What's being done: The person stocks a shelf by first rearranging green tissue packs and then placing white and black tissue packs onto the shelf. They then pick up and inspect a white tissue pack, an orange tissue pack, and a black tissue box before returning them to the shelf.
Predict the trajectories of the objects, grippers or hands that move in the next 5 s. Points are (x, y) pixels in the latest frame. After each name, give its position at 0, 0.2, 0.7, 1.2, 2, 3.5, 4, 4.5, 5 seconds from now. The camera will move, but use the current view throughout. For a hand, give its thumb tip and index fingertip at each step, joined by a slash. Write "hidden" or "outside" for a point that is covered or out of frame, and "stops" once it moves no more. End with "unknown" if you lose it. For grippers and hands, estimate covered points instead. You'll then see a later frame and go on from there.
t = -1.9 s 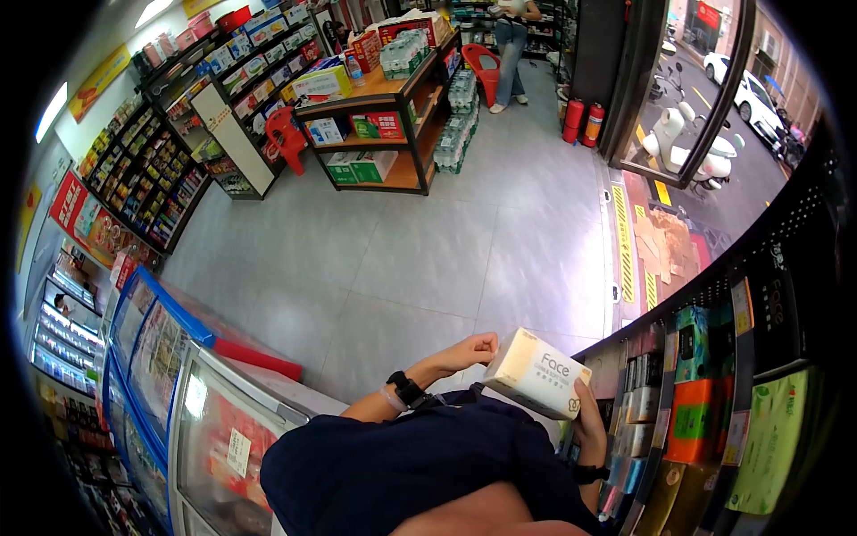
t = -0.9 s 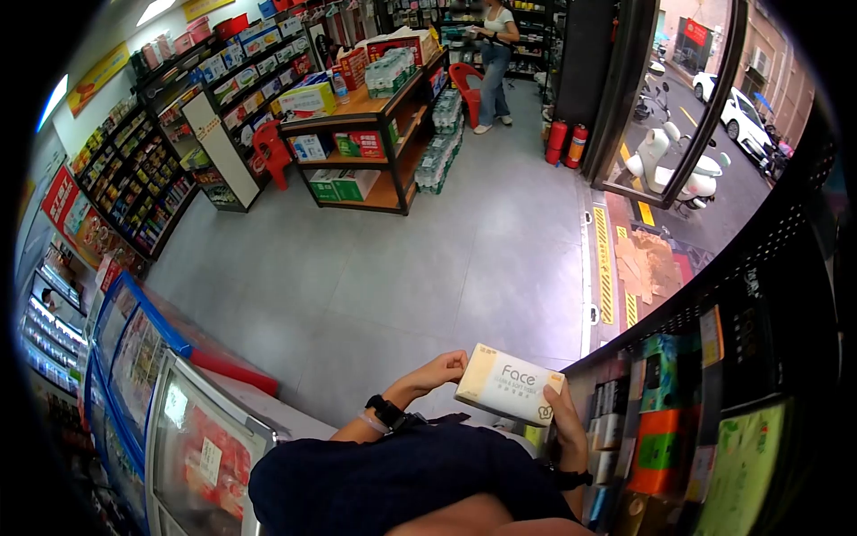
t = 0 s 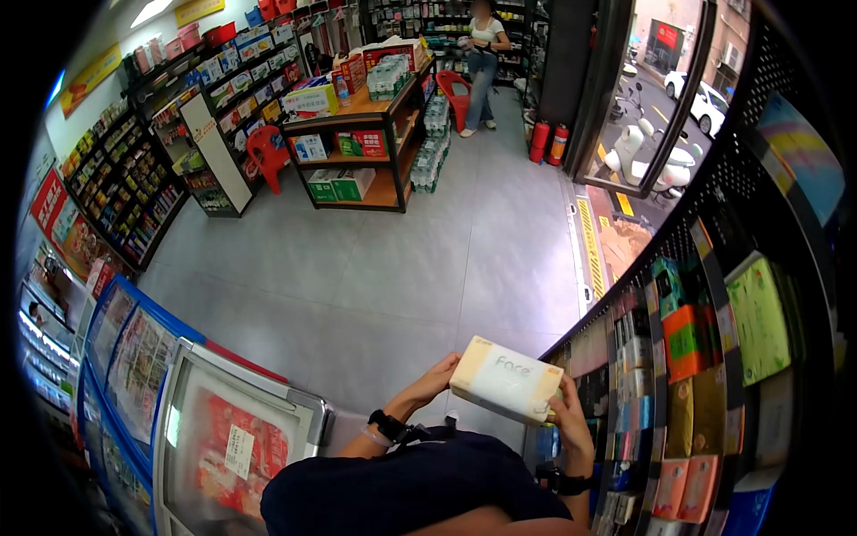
white and cream Face tissue pack: (506, 382) (541, 417) (542, 502) (549, 494) (491, 399) (494, 446) (456, 451) (511, 491) outside
left hand: (467, 366)/(472, 353) (498, 403)/(505, 376) (497, 504)/(513, 467) (504, 488)/(510, 463) (442, 399)/(456, 370) (443, 411)/(467, 406) (397, 434)/(424, 423) (455, 482)/(451, 468) outside/(534, 518)
right hand: (549, 397)/(558, 370) (585, 453)/(590, 408) outside/(580, 490) (588, 525)/(598, 485) (533, 434)/(547, 398) (559, 472)/(548, 463) (538, 448)/(516, 456) (584, 490)/(564, 487) outside

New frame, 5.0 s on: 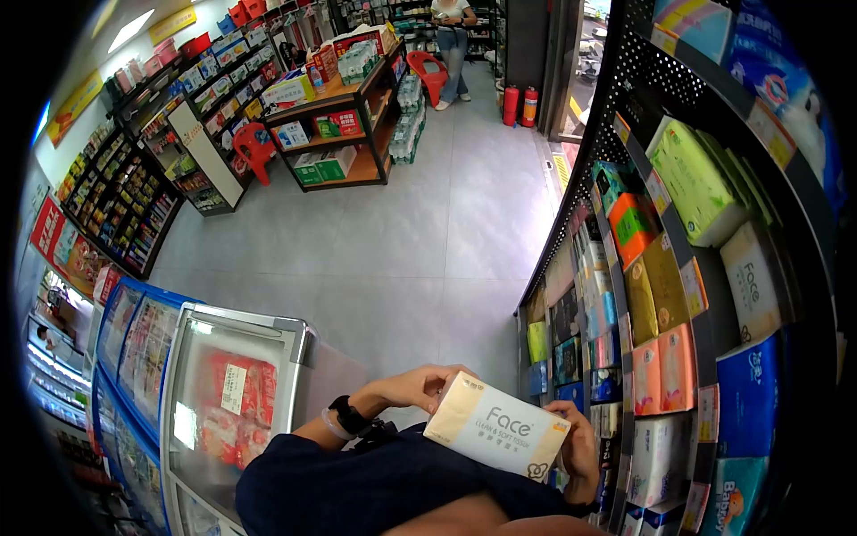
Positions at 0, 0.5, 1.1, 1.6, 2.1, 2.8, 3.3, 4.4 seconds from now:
white and cream Face tissue pack: (497, 427) (508, 447) (509, 423) (497, 368) (501, 411) (510, 381) (513, 436) (568, 352)
left hand: (436, 416)/(479, 389) (445, 438)/(492, 404) (450, 407)/(497, 381) (437, 350)/(490, 330) (444, 388)/(481, 378) (463, 349)/(495, 344) (472, 405)/(498, 398) (478, 274)/(522, 305)
right hand: (582, 426)/(553, 433) (587, 473)/(570, 450) (571, 447)/(571, 438) (568, 392)/(560, 395) (569, 436)/(553, 434) (569, 435)/(553, 418) (564, 495)/(555, 474) (652, 398)/(630, 345)

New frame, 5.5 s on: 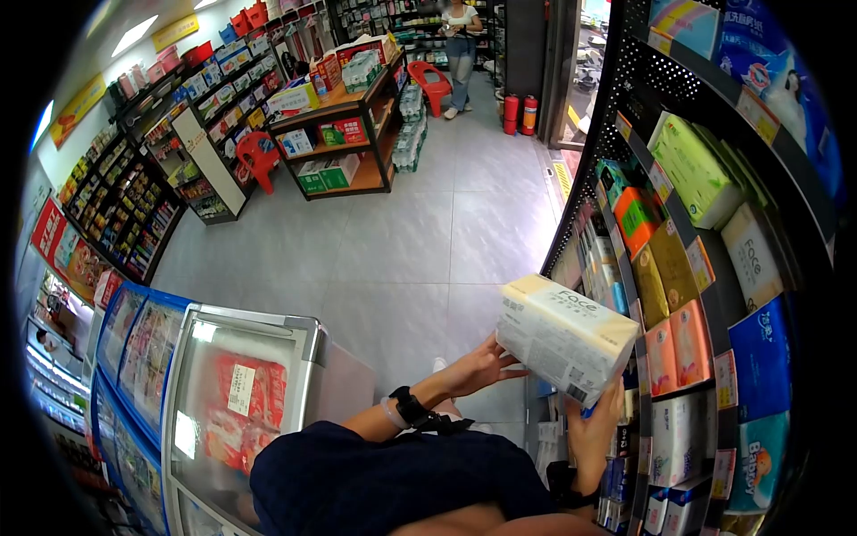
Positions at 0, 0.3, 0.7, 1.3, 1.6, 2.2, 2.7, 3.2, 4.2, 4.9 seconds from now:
white and cream Face tissue pack: (566, 338) (563, 315) (536, 311) (516, 407) (525, 417) (551, 314) (564, 250) (569, 315) (469, 312) (426, 302)
left hand: (495, 354)/(521, 322) (514, 354)/(513, 298) (498, 322)/(499, 289) (478, 382)/(473, 379) (470, 323)/(480, 386) (472, 291)/(507, 298) (488, 269)/(502, 232) (473, 315)/(478, 292) (417, 300)/(413, 303) (383, 305)/(397, 294)
right hand: (565, 399)/(614, 364) (565, 375)/(608, 343) (552, 347)/(575, 339) (558, 419)/(564, 419) (627, 404)/(576, 428) (610, 348)/(590, 322) (608, 328)/(620, 294) (590, 368)/(619, 348) (524, 282)/(496, 290) (474, 271)/(457, 276)

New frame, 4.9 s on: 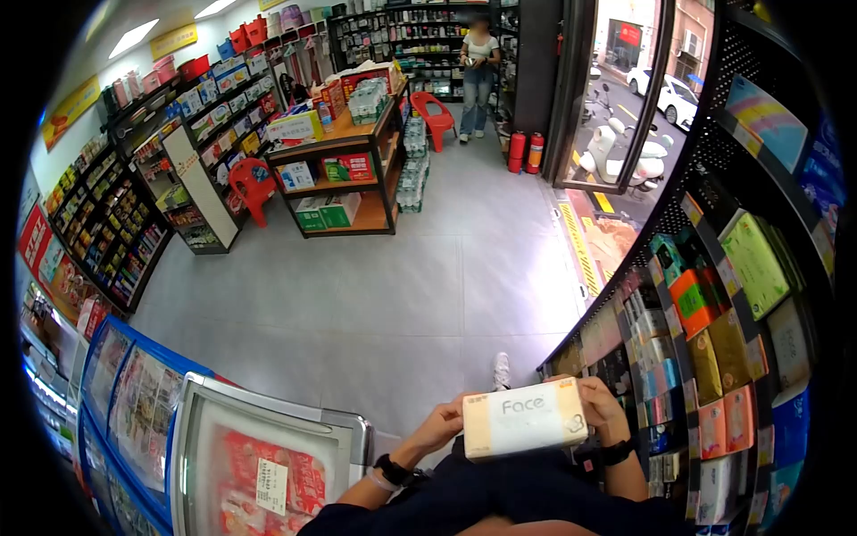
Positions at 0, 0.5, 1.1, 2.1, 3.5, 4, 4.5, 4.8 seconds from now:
white and cream Face tissue pack: (524, 418) (523, 443) outside (581, 481) (491, 411) (486, 410) (523, 422) (585, 422)
left hand: (467, 419)/(481, 405) (463, 445)/(468, 446) outside/(530, 533) (542, 471)/(543, 464) (445, 404)/(461, 395) (446, 438)/(445, 389) (490, 439)/(482, 399) (540, 425)/(540, 392)
right hand: (583, 388)/(559, 390) (574, 387)/(548, 396) (622, 525)/(600, 524) (622, 462)/(608, 458) (541, 393)/(540, 385) (536, 428)/(530, 380) (563, 443)/(559, 399) (624, 444)/(619, 394)

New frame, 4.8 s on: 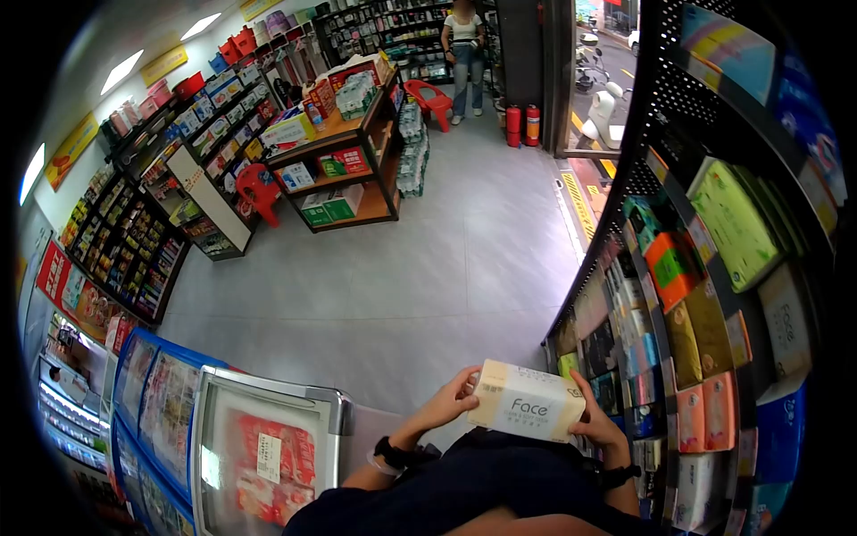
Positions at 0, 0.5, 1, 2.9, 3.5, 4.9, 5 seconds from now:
white and cream Face tissue pack: (526, 401) (617, 391) (581, 395) hidden (463, 371) (501, 419) (498, 418)
right hand: (564, 429)/(571, 373) (650, 433)/(625, 400) (613, 437)/(597, 403) unknown

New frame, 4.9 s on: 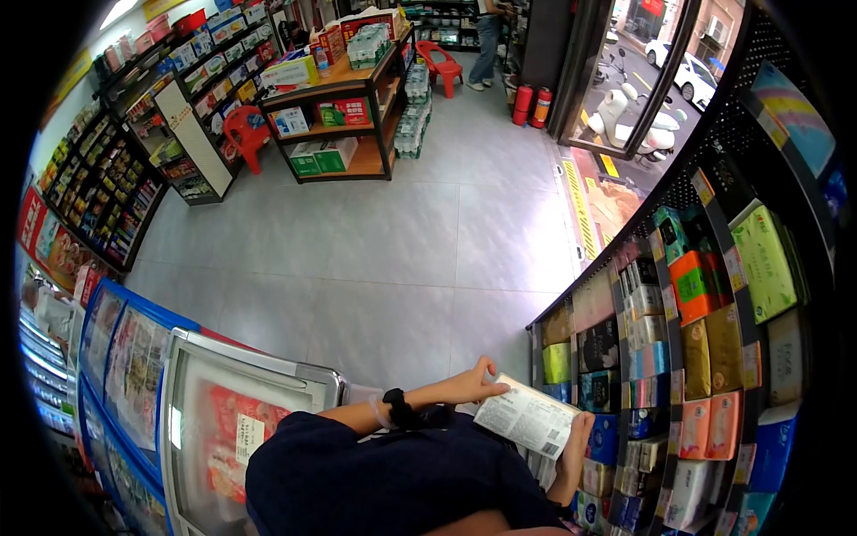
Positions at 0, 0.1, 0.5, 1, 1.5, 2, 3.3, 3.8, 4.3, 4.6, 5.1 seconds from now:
white and cream Face tissue pack: (528, 417) (526, 416) (530, 426) (565, 457) (594, 482) (580, 477) (534, 390) (526, 374) (501, 380) (532, 374) (540, 379)
left hand: (505, 387)/(493, 376) (505, 385)/(490, 375) (514, 390)/(491, 395) (557, 418)/(545, 431) (585, 446)/(578, 455) (442, 395)/(375, 373) (315, 218)/(240, 171) (313, 227)/(254, 184) (320, 240)/(274, 193) (322, 239)/(273, 193) (410, 282)/(419, 253)
right hand: (582, 414)/(576, 416) (582, 413)/(576, 415) (584, 421)/(574, 431) (610, 455)/(598, 453) (629, 480)/(622, 475) (593, 483)/(613, 473) (540, 407)/(560, 397) (537, 398)/(562, 391) (521, 406)/(547, 377) (546, 403)/(587, 349) (561, 411)/(606, 351)

